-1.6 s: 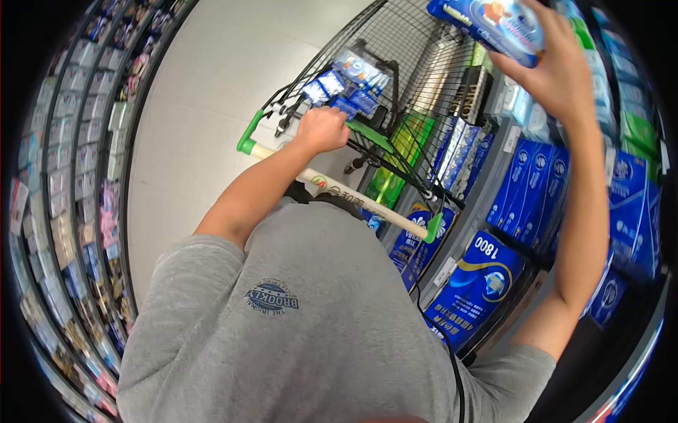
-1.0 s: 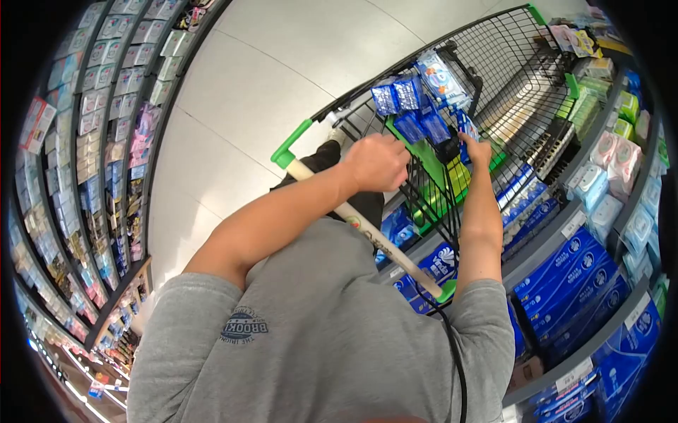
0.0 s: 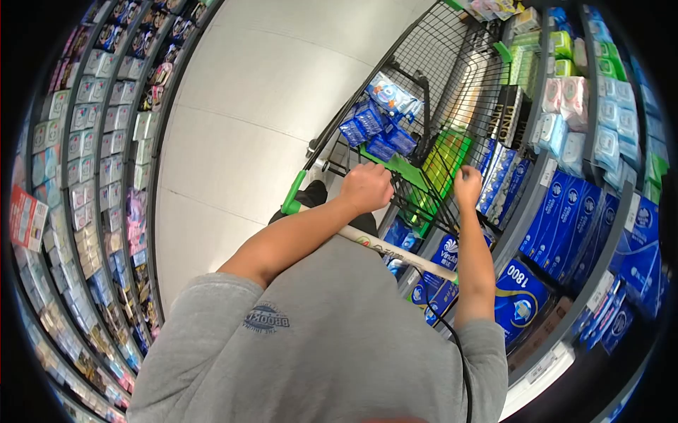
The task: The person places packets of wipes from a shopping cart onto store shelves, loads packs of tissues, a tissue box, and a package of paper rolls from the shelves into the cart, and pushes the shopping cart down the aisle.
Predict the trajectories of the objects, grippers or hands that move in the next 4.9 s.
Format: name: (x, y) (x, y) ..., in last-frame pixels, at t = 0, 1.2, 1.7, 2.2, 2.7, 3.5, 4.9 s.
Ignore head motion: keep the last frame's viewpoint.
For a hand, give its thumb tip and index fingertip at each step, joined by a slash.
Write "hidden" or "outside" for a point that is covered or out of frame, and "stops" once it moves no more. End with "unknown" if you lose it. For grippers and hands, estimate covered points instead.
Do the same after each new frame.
black wire shopping cart with green trim: (424, 122) (428, 126) (452, 113) (450, 110) (448, 109) (447, 109) (453, 117)
wide blue tissue multipack: (639, 249) (639, 249) (639, 249) (644, 255) (642, 242) (643, 242) (654, 259)
left hand: (388, 184)/(382, 184) (386, 155)/(378, 153) stops
right hand: (459, 171)/(463, 168) (647, 297)/(636, 306) unknown

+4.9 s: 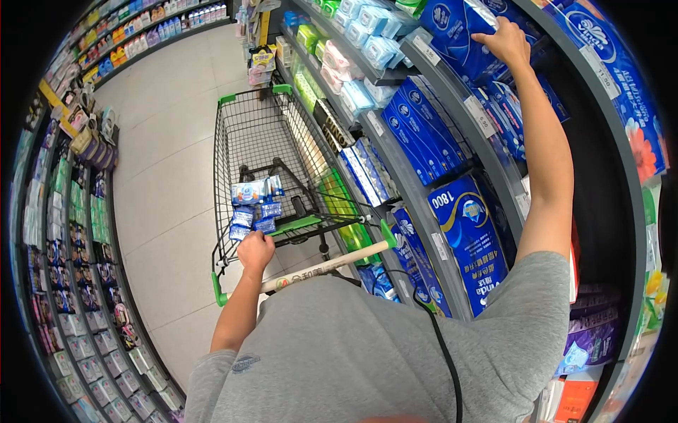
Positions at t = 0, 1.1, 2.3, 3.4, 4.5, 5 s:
wide blue tissue multipack: (461, 32) (305, 68) (294, 197) (296, 205) stops
right hand: (476, 36)/(497, 20) (367, 82)/(352, 30) (299, 198)/(298, 187) (386, 62)/(390, 56) (432, 7)/outside (434, 6)/outside

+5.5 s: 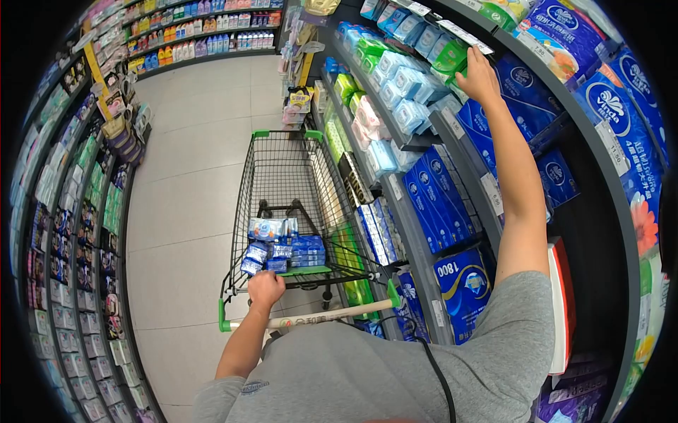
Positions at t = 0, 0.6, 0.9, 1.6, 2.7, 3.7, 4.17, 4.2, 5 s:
black wire shopping cart with green trim: (291, 214) (291, 213) (291, 215) (295, 222) (310, 226) (307, 225) (301, 218) stops
long blue pack of pocket tissues: (423, 209) (423, 209) (423, 209) (423, 209) (423, 209) (427, 210) (370, 217) (363, 219) (318, 255)
left hand: (277, 277)/(272, 281) (277, 277)/(273, 281) (277, 277)/(273, 281) (276, 278)/(271, 283) (275, 279)/(270, 282) (268, 278)/(260, 283) (304, 275)/(297, 270) (315, 273)/(307, 267) (333, 271)/(328, 272)
right hand: (461, 71)/(472, 48) (448, 78)/(460, 52) (390, 115)/(405, 90) (339, 275)/(344, 278) (422, 235)/(426, 230) (453, 221)/(457, 229) (408, 254)/(420, 239) (401, 255)/(412, 240) (347, 290)/(348, 290)

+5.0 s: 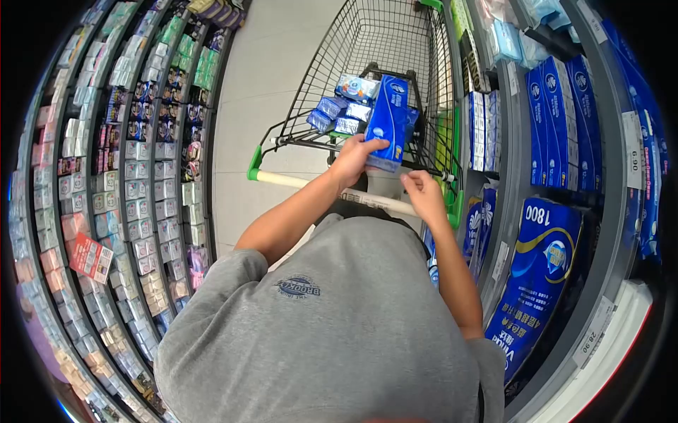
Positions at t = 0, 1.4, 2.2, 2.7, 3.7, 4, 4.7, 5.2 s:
black wire shopping cart with green trim: (376, 90) (376, 90) (414, 97) (399, 96) (382, 93) (382, 93) (389, 96) (395, 96)
long blue pack of pocket tissues: (388, 122) (349, 111) (339, 108) stops
long blue pack of pocket tissues: (538, 127) (538, 127) (538, 127) (548, 120) (507, 114) (441, 118) (401, 118) (410, 132)
left hand: (386, 142)/(385, 142) (327, 104)/(329, 114) (374, 166)/(370, 164) (373, 163)/(370, 164) (383, 155)/(382, 158) (434, 162)/(430, 141) (388, 138)/(397, 137) (402, 127)/(410, 138)
right hand: (402, 174)/(408, 174) (430, 203)/(432, 206) (546, 158)/(554, 155) (558, 152)/(575, 149) (514, 156)/(528, 147) (457, 147)/(454, 140) (443, 181)/(451, 174) (432, 190)/(443, 180)

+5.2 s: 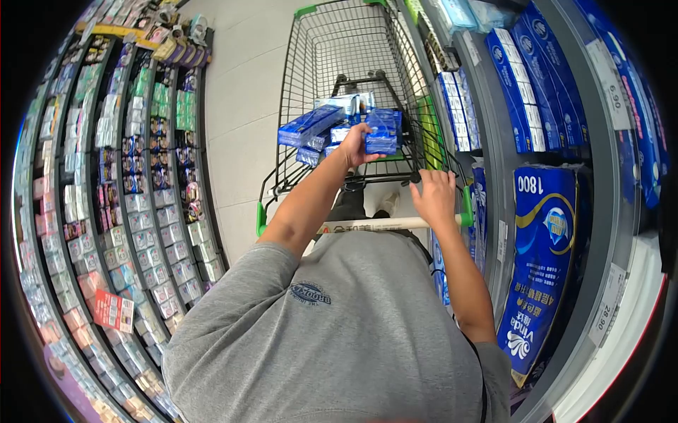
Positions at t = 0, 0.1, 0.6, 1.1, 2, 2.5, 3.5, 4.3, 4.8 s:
black wire shopping cart with green trim: (355, 100) (353, 101) (354, 98) (356, 97) (352, 100) (353, 99) (351, 105) (351, 113) (377, 116)
long blue pack of pocket tissues: (381, 131) (376, 131) (395, 119) stops
long blue pack of pocket tissues: (516, 90) (516, 90) (516, 90) (516, 90) (513, 82) (515, 82) (363, 120) (379, 130) (379, 130)
left hand: (372, 129)/(384, 137) (371, 135)/(378, 138) (365, 161)/(365, 163) (359, 173)/(358, 168) (356, 173)/(356, 168) (355, 172)/(355, 169) (368, 128)/(371, 132) (334, 179)/(328, 182) (337, 171)/(330, 177)
right hand: (414, 185)/(423, 172) (413, 187)/(422, 175) (408, 187)/(416, 175) (428, 165)/(436, 154) (514, 133)/(534, 127) (520, 112)/(543, 110) (419, 187)/(426, 176) (421, 187)/(427, 178) (425, 189)/(432, 179)

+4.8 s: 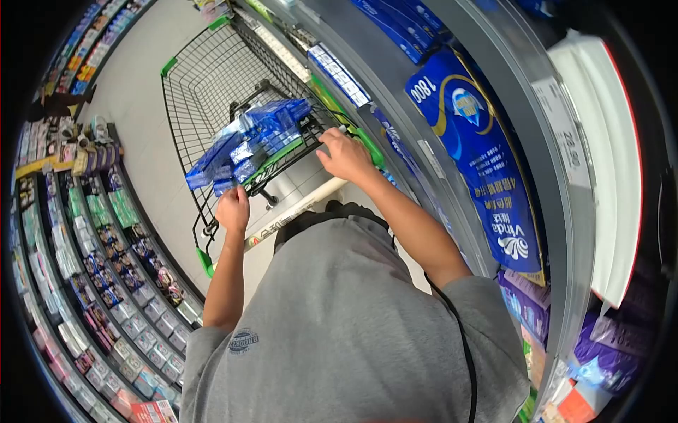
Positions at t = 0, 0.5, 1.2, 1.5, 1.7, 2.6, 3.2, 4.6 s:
black wire shopping cart with green trim: (244, 116) (237, 143) (250, 199) (256, 210) (263, 215) (280, 209) (286, 201) (308, 412)
orange and white package of paper rolls: (607, 164) (607, 164) (607, 164) (607, 164) (607, 164) (607, 164) (619, 165) (628, 347)
left hand: (240, 185)/(240, 194) (241, 201)/(241, 207) (277, 250)/(275, 251) (287, 262)/(286, 261) (290, 268)/(289, 268) (295, 277)/(293, 277) (294, 273)/(291, 271) (597, 382)/(612, 366)
right hand: (320, 152)/(324, 139) (323, 165)/(325, 154) (366, 221)/(368, 217) (376, 233)/(379, 230) (376, 244)/(381, 241) (600, 327)/(618, 308) (609, 303)/(616, 293) outside

